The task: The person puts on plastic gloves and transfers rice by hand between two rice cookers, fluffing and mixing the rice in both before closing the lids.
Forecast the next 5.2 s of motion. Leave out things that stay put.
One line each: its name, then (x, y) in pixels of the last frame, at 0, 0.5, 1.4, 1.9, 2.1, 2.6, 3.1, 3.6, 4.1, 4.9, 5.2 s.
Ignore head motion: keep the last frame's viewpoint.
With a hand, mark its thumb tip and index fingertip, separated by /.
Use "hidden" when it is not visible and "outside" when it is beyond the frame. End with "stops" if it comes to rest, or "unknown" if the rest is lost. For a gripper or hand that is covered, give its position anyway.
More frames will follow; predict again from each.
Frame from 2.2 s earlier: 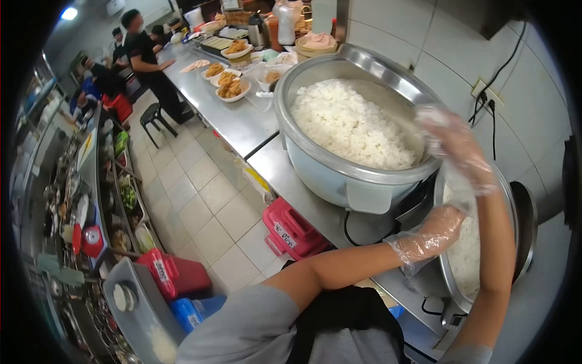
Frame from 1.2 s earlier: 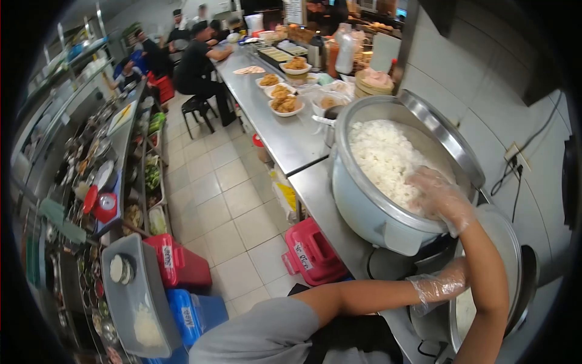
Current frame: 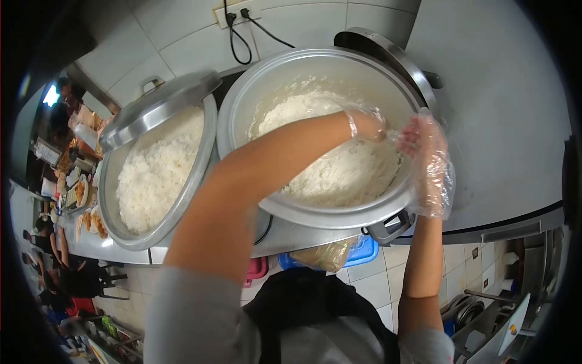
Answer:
large slab of cooked rice: hidden hidden (324, 186) (325, 149) (320, 158) (331, 155) (308, 141) (304, 111) (309, 123) (312, 129) (318, 135)
left hand: (381, 139)/(381, 128) (411, 133)/(413, 125) (390, 170)/(409, 153) (325, 156)/(316, 129) (342, 147)/(330, 141) (348, 123)/(336, 119) (321, 128)/(324, 130) (312, 112)/(309, 99) (312, 117)/(312, 112) (294, 86)/(307, 90) (306, 92)/(314, 97)
right hand: (426, 118)/(412, 119) (421, 120)/(410, 127) (419, 123)/(412, 130) (376, 114)/(377, 125) (350, 108)/(348, 125) (344, 100)/(329, 108) (325, 87)/(313, 111) (292, 76)/(305, 65) (303, 83)/(304, 76) (311, 92)/(312, 86) (316, 122)/(327, 98)

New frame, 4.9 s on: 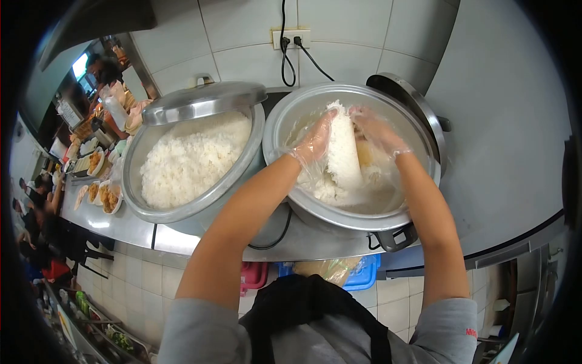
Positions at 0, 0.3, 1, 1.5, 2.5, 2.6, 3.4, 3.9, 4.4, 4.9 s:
large slab of cooked rice: (344, 150) (349, 155) (353, 161) (356, 171) (355, 170) (355, 169) (355, 168) (352, 169) (358, 159) (349, 143)
left hand: (335, 112)/(343, 118) (345, 118)/(347, 125) (352, 150)/(356, 142) (358, 162)/(351, 155) (357, 178)/(351, 173) (358, 176)/(351, 168) (355, 174)/(345, 158) (358, 178)/(352, 168) (359, 161)/(352, 156) (358, 145)/(359, 142)
right hand: (350, 118)/(349, 115) (351, 142)/(361, 126) (366, 150)/(365, 138) (356, 169)/(366, 143) (362, 190)/(377, 173) (360, 189)/(372, 176) (367, 193)/(373, 186) (372, 188)/(371, 174) (364, 137)/(374, 127) (359, 130)/(368, 119)

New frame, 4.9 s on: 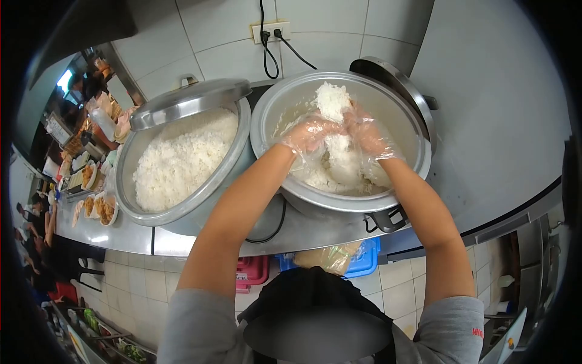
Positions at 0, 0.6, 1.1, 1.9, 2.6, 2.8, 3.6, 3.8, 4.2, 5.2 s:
large slab of cooked rice: (336, 127) (339, 116) (342, 124) (342, 119) (344, 116) (344, 116) (257, 81) (160, 128) (178, 182) hidden
small clump of white rice: hidden (363, 187) (363, 187) (363, 187) (363, 187) (363, 187) (357, 185) (351, 183) (352, 183) (371, 135)
left hand: (344, 128)/(346, 125) (342, 120)/(342, 120) (349, 131)/(351, 131) (351, 126)/(350, 123) (348, 125)/(346, 124) (348, 125)/(347, 124) (256, 89)/(254, 80) (163, 143)/(151, 117) (183, 165)/(162, 115) (357, 127)/(349, 116)
right hand: (345, 114)/(353, 102) (369, 102)/(369, 100) (355, 107)/(362, 103) (355, 110)/(360, 100) (377, 106)/(382, 96) (370, 107)/(370, 97) (367, 183)/(362, 163) (353, 198)/(347, 184) (356, 195)/(345, 185) (378, 141)/(377, 109)

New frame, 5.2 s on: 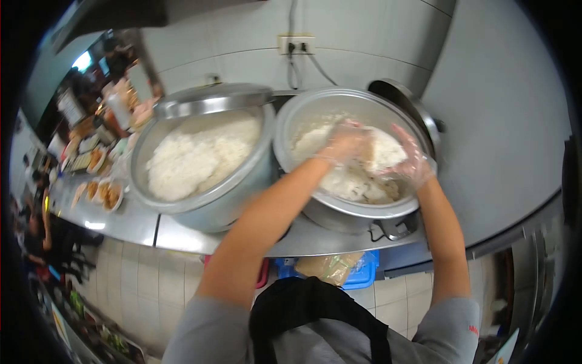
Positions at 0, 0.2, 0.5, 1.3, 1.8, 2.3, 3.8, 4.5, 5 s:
small clump of white rice: (384, 150) (394, 146) (387, 159) (387, 167) (393, 155) (396, 146) (409, 144) (404, 145) (301, 107)
left hand: (373, 142)/(366, 131) (388, 131)/(384, 120) (389, 139)/(385, 132) (386, 152)/(382, 139) (386, 150)/(382, 140) (384, 134)/(382, 130) (385, 153)/(383, 136) (370, 167)/(366, 153) (315, 112)/(312, 109)
right hand: (391, 155)/(391, 127) (390, 160)/(399, 125) (394, 141)/(388, 137) (386, 187)/(388, 141) (386, 177)/(402, 135) (409, 132)/(397, 134) (419, 129)/(407, 129) (422, 127)/(404, 130) (431, 126)/(401, 120)

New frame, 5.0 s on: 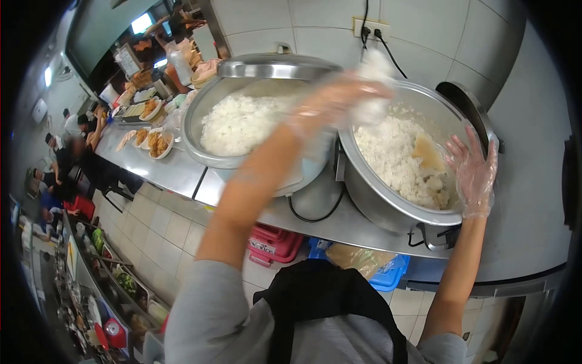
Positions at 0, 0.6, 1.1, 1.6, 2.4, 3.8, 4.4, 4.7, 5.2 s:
rice chunk with golden crust: (427, 153) (427, 153) (422, 148) (420, 147) (438, 129) (427, 135) (428, 134) (428, 134) (432, 134)
left hand: (387, 95)/(382, 92) (288, 102)/(276, 64) (406, 133)/(406, 131) (403, 135)/(399, 125) (430, 143)/(429, 118) (433, 127)/(424, 108) (431, 118)/(426, 109) (422, 109)/(412, 107) (436, 135)/(423, 106)
right hand: (493, 140)/(466, 127) (464, 121)/(459, 111) (424, 141)/(422, 139) (423, 135)/(420, 139) (451, 117)/(437, 119) (445, 114)/(432, 124) (439, 113)/(435, 120) (448, 110)/(424, 118) (451, 112)/(439, 123)

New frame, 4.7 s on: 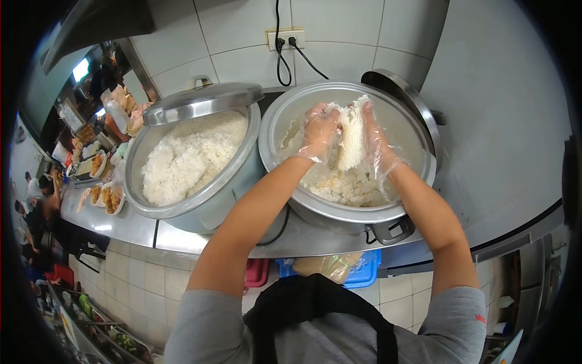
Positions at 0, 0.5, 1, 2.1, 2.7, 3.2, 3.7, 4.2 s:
rice chunk with golden crust: (352, 134) (357, 132) (360, 128) (366, 121) (364, 128) (360, 132) (359, 137) (366, 133)
left hand: (341, 110)/(332, 110) (361, 132)/(343, 106) (355, 130)/(333, 106) (362, 138)/(349, 114) (361, 136)/(340, 111) (359, 130)/(350, 110) (355, 122)/(345, 109) (347, 120)/(332, 111)
right hand: (368, 103)/(349, 117) (372, 104)/(366, 117) (384, 100)/(355, 106) (386, 95)/(362, 101) (381, 95)/(360, 105) (375, 103)/(357, 112) (374, 101)/(351, 112) (382, 96)/(354, 108)

